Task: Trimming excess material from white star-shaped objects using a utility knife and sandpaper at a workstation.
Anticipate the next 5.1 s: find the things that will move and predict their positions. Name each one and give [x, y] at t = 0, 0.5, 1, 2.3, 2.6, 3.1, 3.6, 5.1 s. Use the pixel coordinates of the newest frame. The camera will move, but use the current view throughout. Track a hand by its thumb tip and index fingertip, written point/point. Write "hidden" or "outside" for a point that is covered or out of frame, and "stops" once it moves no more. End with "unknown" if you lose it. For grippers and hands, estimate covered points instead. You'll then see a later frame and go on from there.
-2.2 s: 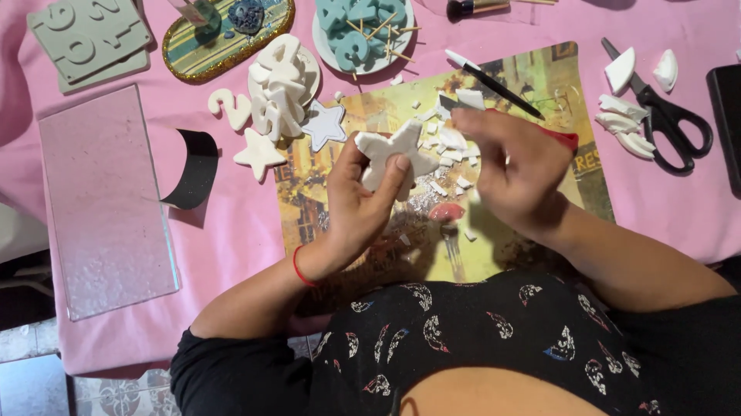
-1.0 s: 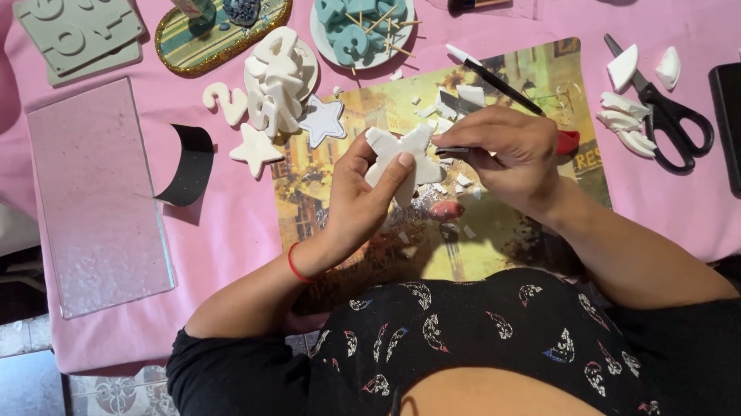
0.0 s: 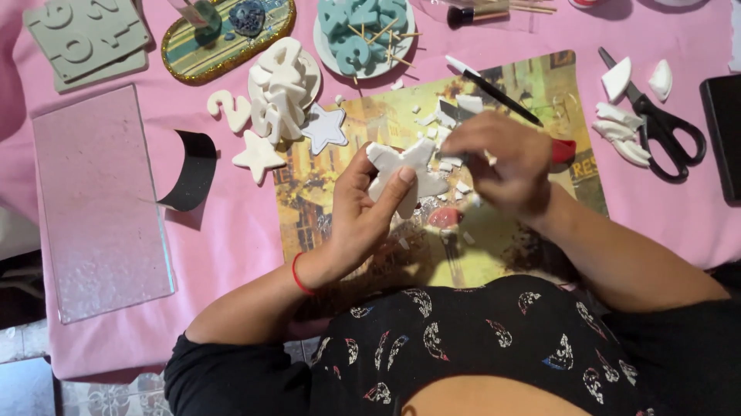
small folded piece of dark sandpaper: [454, 156] [448, 154] [446, 169] [459, 138] [454, 136] [451, 139] [437, 155] [458, 147]
left hand: [410, 167]/[405, 169] [416, 171]/[414, 162] [415, 169]/[411, 165] [417, 167]/[407, 164] [422, 170]/[413, 164] [421, 173]/[415, 166] [425, 181]/[418, 167] [416, 178]/[403, 166]
right hand: [456, 150]/[440, 148] [445, 143]/[443, 150] [441, 156]/[440, 163] [458, 121]/[457, 128] [463, 120]/[460, 129] [451, 126]/[448, 131] [442, 143]/[436, 149] [459, 132]/[447, 140]

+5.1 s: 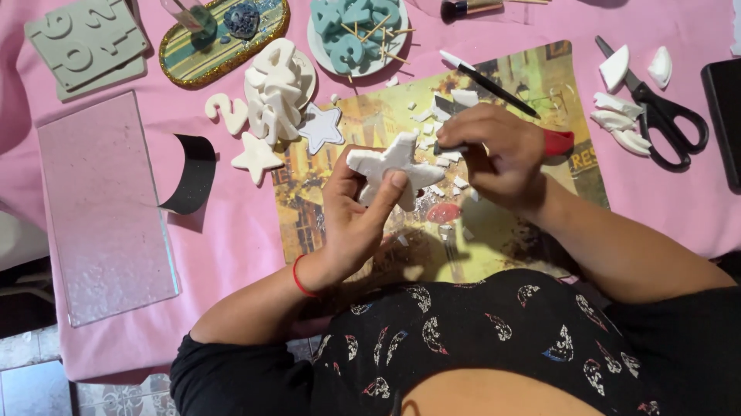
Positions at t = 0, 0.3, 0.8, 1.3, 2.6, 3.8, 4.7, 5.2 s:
white foam star: [394, 170] [395, 169] [400, 175] [398, 174] [385, 168] [411, 182] stops
small folded piece of dark sandpaper: [449, 148] [449, 146] [439, 152] [425, 161] [455, 155] [449, 147] [455, 136] [436, 167]
left hand: [408, 180]/[395, 168] [409, 179]/[396, 168] [409, 185]/[398, 177] [407, 177]/[396, 176] [396, 173]/[383, 159] [414, 183]/[404, 175] [400, 183]/[404, 182] [406, 183]/[406, 182]
right hand: [450, 134]/[439, 142] [454, 129]/[442, 140] [449, 140]/[436, 146] [435, 165]/[425, 164] [457, 147]/[445, 153] [448, 137]/[444, 139] [449, 126]/[454, 120] [430, 158]/[437, 154]

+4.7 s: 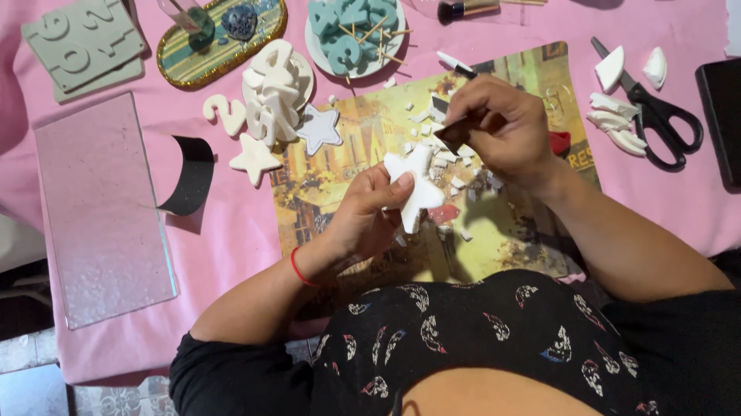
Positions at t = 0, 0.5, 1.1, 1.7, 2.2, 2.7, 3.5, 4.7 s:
white foam star: [413, 185] [414, 183] [406, 173] [406, 174] [416, 181] [410, 172] [406, 170] [403, 166]
small folded piece of dark sandpaper: [453, 134] [434, 165] [427, 168] [424, 161] [451, 134] [450, 134] hidden hidden
left hand: [399, 181]/[402, 180] [404, 181]/[404, 180] [423, 178]/[412, 171] [431, 178]/[414, 166] [404, 166]/[412, 151] [332, 178]/[415, 140] [414, 178]/[410, 163] [413, 174]/[404, 154]
right hand: [447, 124]/[452, 118] [428, 156]/[435, 152] [429, 146]/[429, 152] [425, 141]/[425, 150] [451, 119]/[450, 120] [422, 170]/[425, 137] [441, 151]/[430, 166] [456, 145]/[419, 150]

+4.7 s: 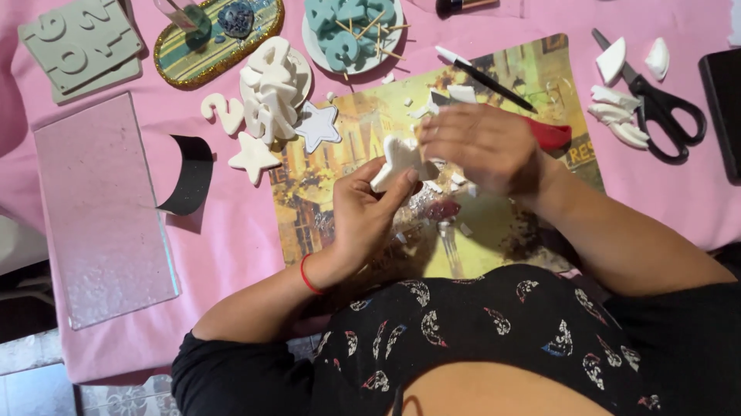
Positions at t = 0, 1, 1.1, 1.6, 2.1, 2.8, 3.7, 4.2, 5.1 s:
white foam star: [404, 165] [403, 168] [403, 168] [399, 168] [402, 168] [407, 165] [404, 168] [407, 171] [421, 178]
left hand: [414, 173]/[405, 154] [420, 178]/[408, 160] [418, 178]/[406, 159] [419, 178]/[407, 159] [417, 176]/[405, 157] [415, 178]/[404, 155] [420, 176]/[408, 159] [426, 182]/[420, 166] [426, 189]/[416, 178]
right hand: [457, 144]/[419, 149] [420, 163]/[422, 160] [432, 149]/[425, 148] [421, 177]/[416, 174] [451, 161]/[423, 162] [455, 124]/[442, 130] [444, 138]/[434, 147] [453, 154]/[424, 161] [454, 143]/[437, 157]

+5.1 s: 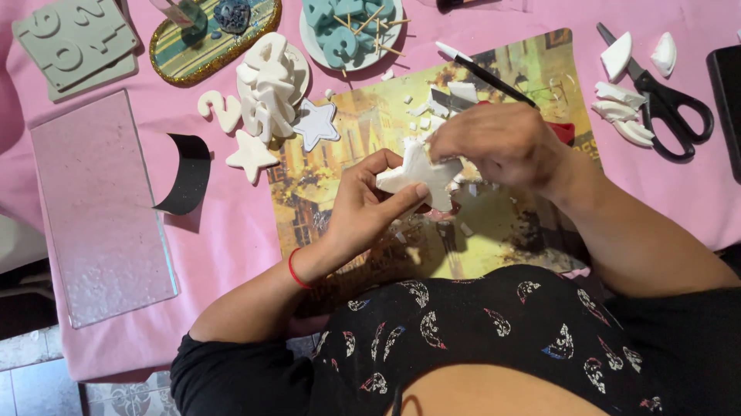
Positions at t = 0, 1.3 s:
right hand: [451, 141]/[434, 155] [443, 172]/[435, 175]

